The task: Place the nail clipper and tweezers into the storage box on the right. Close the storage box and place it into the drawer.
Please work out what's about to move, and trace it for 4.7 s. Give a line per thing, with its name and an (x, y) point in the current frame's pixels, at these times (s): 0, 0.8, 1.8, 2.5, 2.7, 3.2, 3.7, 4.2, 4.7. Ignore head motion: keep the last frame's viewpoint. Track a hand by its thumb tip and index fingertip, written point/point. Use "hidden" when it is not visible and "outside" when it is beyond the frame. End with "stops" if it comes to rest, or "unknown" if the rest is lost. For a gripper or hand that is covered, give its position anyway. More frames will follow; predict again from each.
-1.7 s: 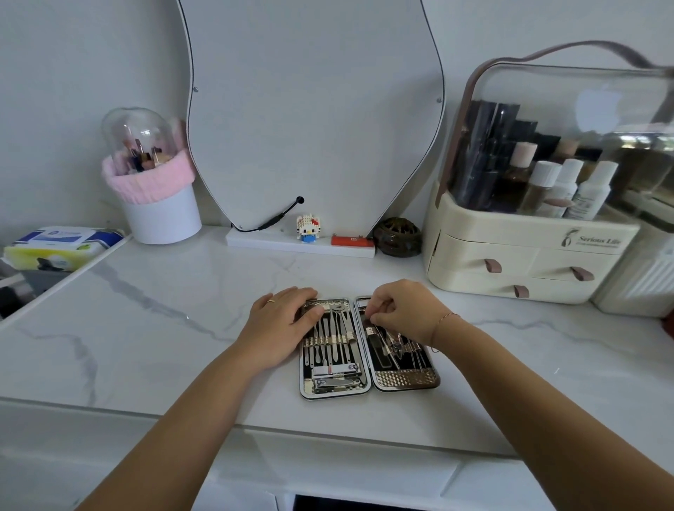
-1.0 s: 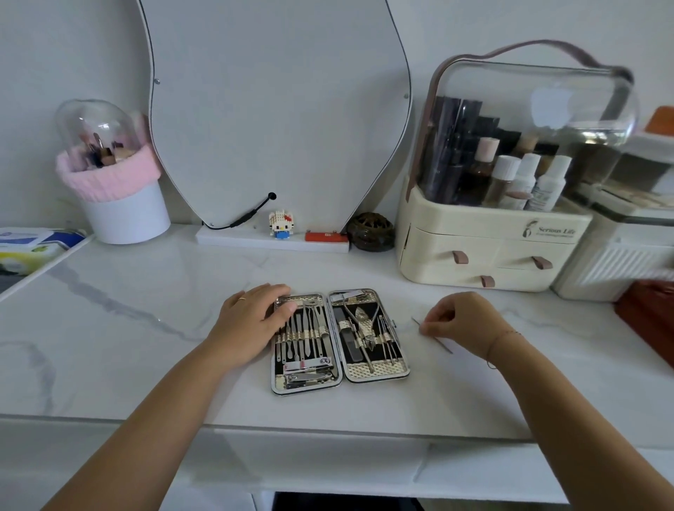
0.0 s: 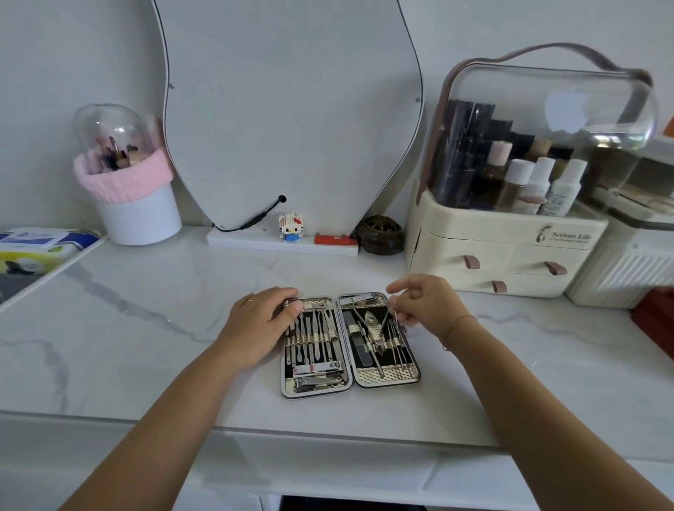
gold manicure case: (348, 343) (348, 343) (347, 341) (356, 330) (362, 326) (359, 328) (357, 328) (357, 328) (362, 334)
left hand: (297, 299)/(299, 289) (297, 299)/(301, 290) (273, 313)/(279, 315) (335, 272)/(339, 283) (366, 283)/(359, 297) (344, 355)/(351, 313) (338, 344)/(347, 319) (339, 345)/(347, 318) (471, 429)/(451, 356)
right hand: (392, 299)/(389, 292) (384, 303)/(382, 301) (418, 318)/(405, 311) (405, 361)/(411, 333) (423, 347)/(422, 343) (380, 352)/(378, 300) (377, 337)/(365, 318) (379, 340)/(367, 319) (557, 496)/(557, 494)

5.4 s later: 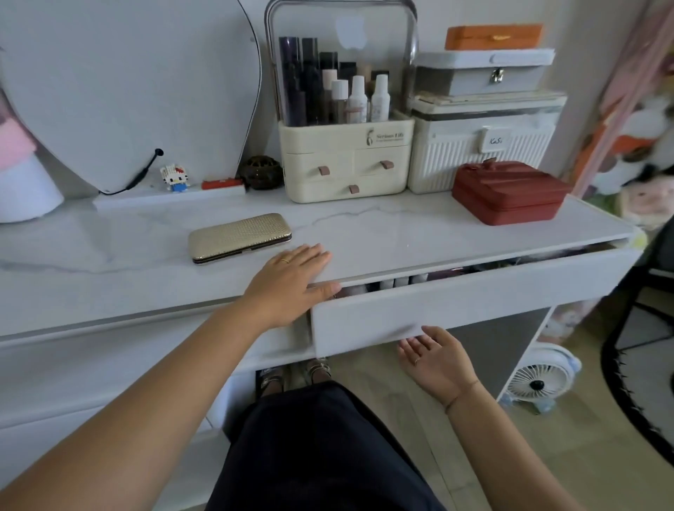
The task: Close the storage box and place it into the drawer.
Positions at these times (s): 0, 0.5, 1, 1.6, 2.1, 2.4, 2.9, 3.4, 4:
gold manicure case: (240, 237) (240, 237) (240, 237) (240, 237) (237, 235) (277, 230) (483, 273) (492, 290) (486, 291)
white vanity drawer: (479, 297) (483, 310) (496, 336) (526, 354) (487, 351) (487, 351) (487, 351) (487, 351) (497, 359)
left hand: (337, 282)/(331, 247) (393, 307)/(372, 253) (399, 306)/(374, 256) (374, 284)/(356, 251) (210, 236)/(197, 257) (254, 223)/(244, 217) (478, 269)/(463, 254) (477, 262)/(449, 274) (536, 427)/(498, 307)
right hand: (419, 325)/(408, 326) (474, 291)/(462, 292) (522, 301)/(528, 344) (483, 294)/(503, 331) (268, 227)/(284, 211) (308, 220)/(319, 231) (542, 243)/(514, 261) (531, 242)/(508, 269) (552, 413)/(509, 303)

